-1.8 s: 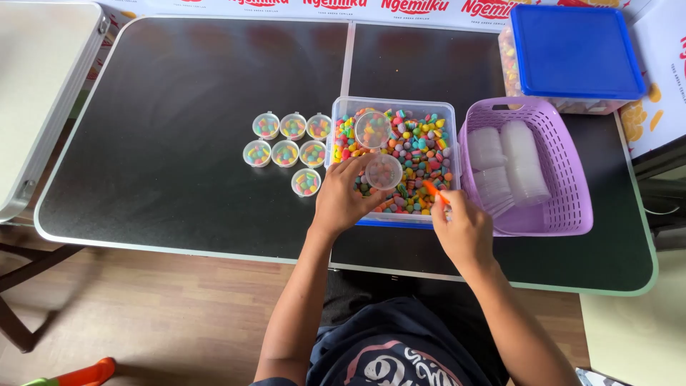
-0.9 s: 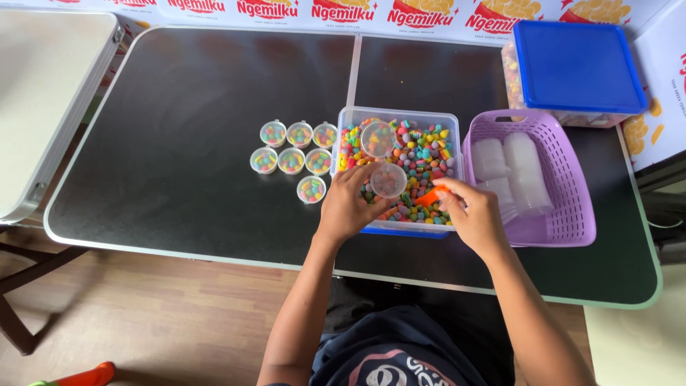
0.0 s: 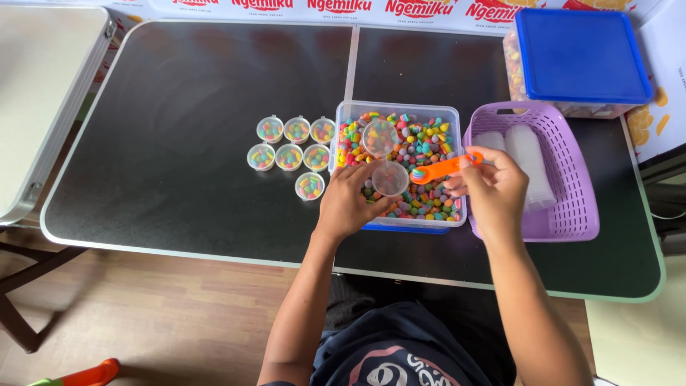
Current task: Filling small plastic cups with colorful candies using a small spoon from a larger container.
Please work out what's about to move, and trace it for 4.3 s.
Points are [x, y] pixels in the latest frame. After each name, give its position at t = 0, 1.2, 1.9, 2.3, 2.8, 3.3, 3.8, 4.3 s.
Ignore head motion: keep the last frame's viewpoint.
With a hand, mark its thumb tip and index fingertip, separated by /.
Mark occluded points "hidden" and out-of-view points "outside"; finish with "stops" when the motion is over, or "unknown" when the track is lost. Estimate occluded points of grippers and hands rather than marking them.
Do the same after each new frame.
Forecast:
small orange plastic spoon: [445, 167] [414, 183] [413, 186] [402, 189] [408, 186] [446, 184] [434, 182] [453, 198]
right hand: [465, 161]/[469, 150] [430, 183]/[427, 171] [422, 185]/[424, 170] [404, 195]/[410, 180] [410, 194]/[420, 179] [451, 191]/[462, 177] [440, 185]/[447, 175] [464, 200]/[466, 188]

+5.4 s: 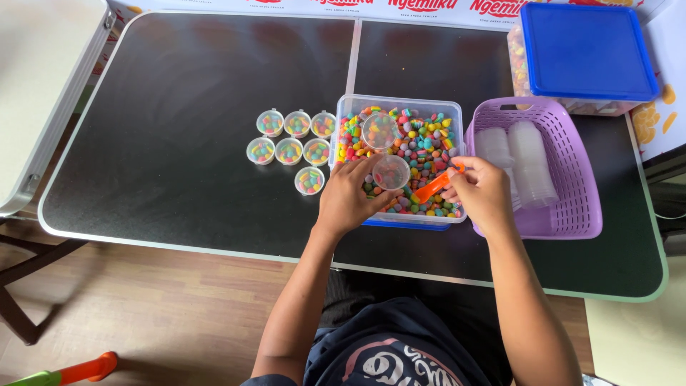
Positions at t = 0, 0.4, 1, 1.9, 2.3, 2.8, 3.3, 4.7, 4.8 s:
small orange plastic spoon: [438, 183] [436, 184] [442, 161] [403, 176] [401, 170] [451, 183] [446, 189] [422, 198] [424, 195]
right hand: [450, 173]/[449, 163] [444, 175]/[443, 162] [462, 152]/[465, 137] [416, 175]/[401, 166] [417, 171]/[408, 160] [467, 187]/[475, 173] [455, 190]/[456, 179] [418, 212]/[410, 208] [420, 209]/[409, 206]

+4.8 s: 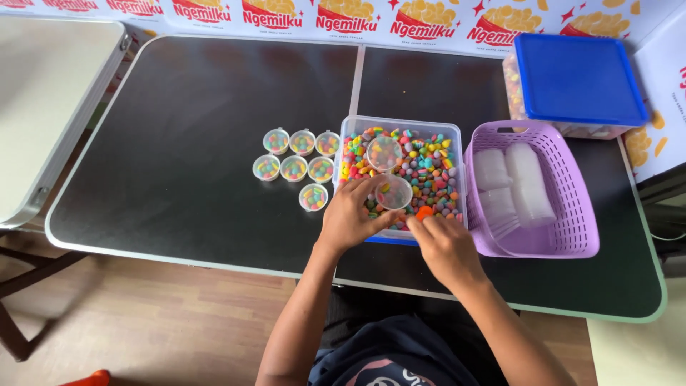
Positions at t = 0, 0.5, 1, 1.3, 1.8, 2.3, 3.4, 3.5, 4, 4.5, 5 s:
small orange plastic spoon: [424, 213] [437, 203] [433, 205] [426, 203] [422, 199] [449, 183] [409, 193] [405, 198] stops
right hand: [421, 226]/[410, 223] [455, 192]/[452, 181] [453, 195]/[453, 184] [443, 193]/[440, 183] [435, 185]/[434, 178] [471, 173]/[475, 163] [424, 190]/[413, 181] [421, 193]/[410, 182] [417, 190]/[407, 179] stops

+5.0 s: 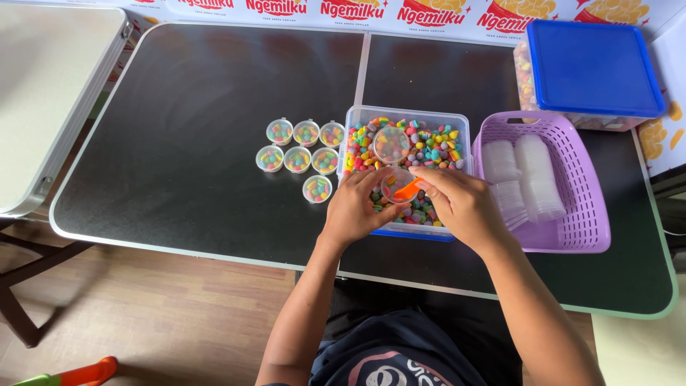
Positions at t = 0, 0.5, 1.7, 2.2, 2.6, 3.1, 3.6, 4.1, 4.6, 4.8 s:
small orange plastic spoon: [408, 190] [456, 167] [449, 202] [458, 186] [439, 171] [410, 180] [411, 192] [410, 176] [414, 188] [417, 183]
right hand: [422, 184]/[411, 172] [476, 164]/[480, 150] [458, 190]/[454, 180] [478, 175]/[480, 164] [457, 164]/[460, 148] [423, 180]/[414, 164] [424, 188]/[409, 178] [426, 177]/[415, 168] [430, 189]/[420, 179] [431, 185]/[425, 173]

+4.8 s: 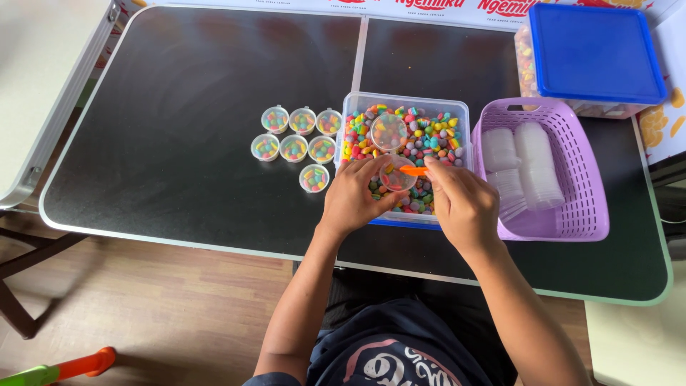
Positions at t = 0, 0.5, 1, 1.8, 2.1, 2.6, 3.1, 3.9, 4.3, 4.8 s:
small clear plastic cup with hinged lid: [398, 173] [397, 173] [397, 172] [398, 171] [397, 172] [390, 164] [383, 159] [383, 161] [386, 163] [391, 167]
small orange plastic spoon: [416, 170] [420, 168] [426, 165] [455, 160] [447, 181] [438, 183] [424, 178] [420, 173] [438, 168] [436, 158]
left hand: [405, 197]/[391, 158] [404, 197]/[390, 159] [404, 196]/[390, 158] [402, 195]/[388, 156] [402, 194]/[386, 156] [399, 188]/[381, 150] [395, 179]/[375, 144] [394, 179]/[374, 145] [398, 182]/[379, 146] [398, 188]/[382, 151]
right hand: [431, 172]/[424, 160] [434, 170]/[432, 157] [439, 167]/[442, 153] [477, 162]/[483, 148] [467, 180]/[469, 168] [455, 184]/[456, 170] [439, 180]/[439, 169] [431, 171]/[432, 165] [456, 164]/[458, 159] [457, 149]/[457, 144]

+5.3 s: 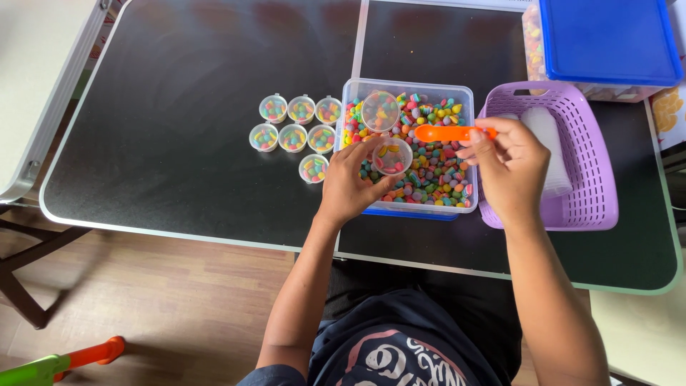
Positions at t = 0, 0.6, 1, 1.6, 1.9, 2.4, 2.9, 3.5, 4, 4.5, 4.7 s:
small orange plastic spoon: [453, 133] [454, 158] [449, 158] [443, 160] [447, 159] [446, 152] [436, 153] [403, 160] [449, 156] [449, 165] [453, 169]
right hand: [475, 131]/[476, 124] [467, 156]/[471, 146] [461, 155]/[461, 150] [453, 156]/[454, 152] [462, 156]/[461, 152] [467, 151]/[467, 143] [445, 163]/[449, 150] [421, 169]/[415, 164] [467, 161]/[468, 150] [464, 166]/[467, 155] [467, 171]/[469, 161]

